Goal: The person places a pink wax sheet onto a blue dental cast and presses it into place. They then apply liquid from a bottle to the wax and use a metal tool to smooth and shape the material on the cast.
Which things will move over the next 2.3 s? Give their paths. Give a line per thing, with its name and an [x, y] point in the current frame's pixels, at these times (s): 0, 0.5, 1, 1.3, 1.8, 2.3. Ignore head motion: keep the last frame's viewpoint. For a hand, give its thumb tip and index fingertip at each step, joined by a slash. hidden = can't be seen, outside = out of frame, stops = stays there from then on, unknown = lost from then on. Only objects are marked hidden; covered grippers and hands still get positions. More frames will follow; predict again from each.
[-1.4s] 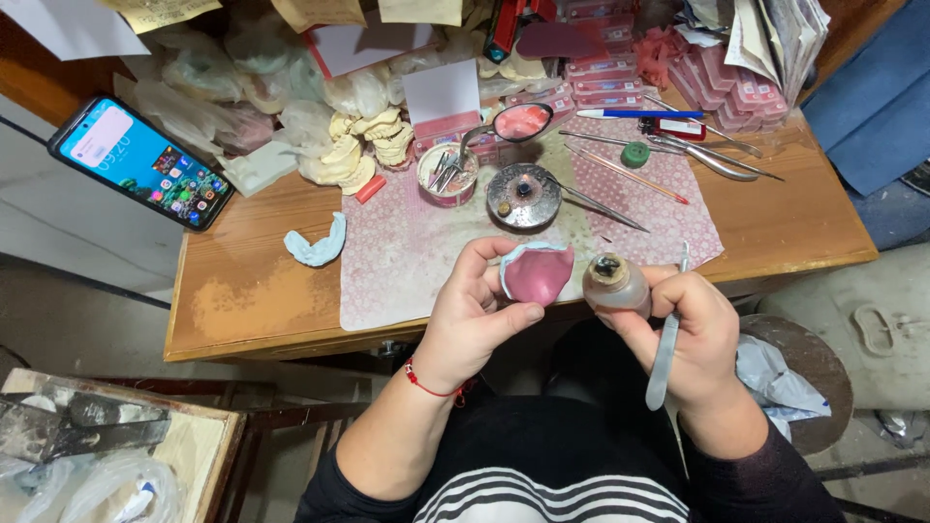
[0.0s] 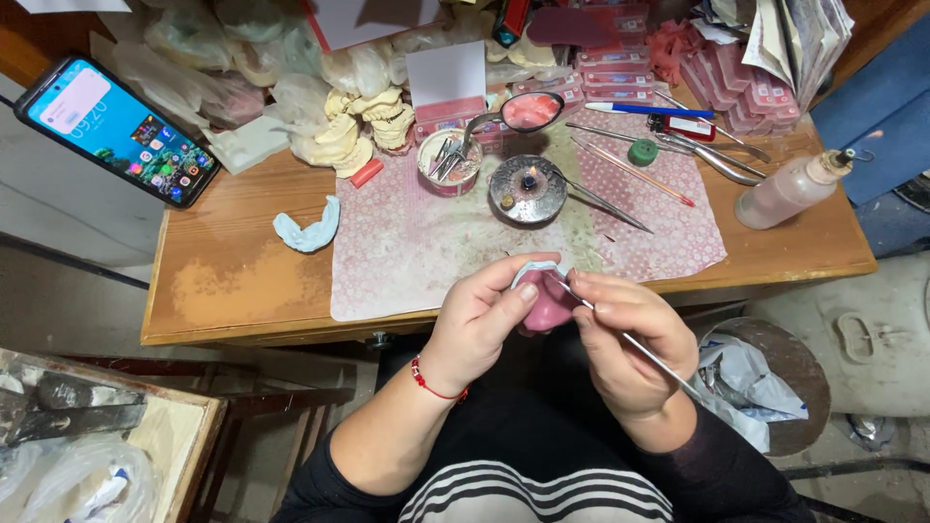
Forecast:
right hand: [566, 312]/[589, 313] [560, 307]/[582, 321] [569, 312]/[591, 327] [569, 313]/[589, 328] [564, 315]/[578, 334] [571, 319]/[583, 336]

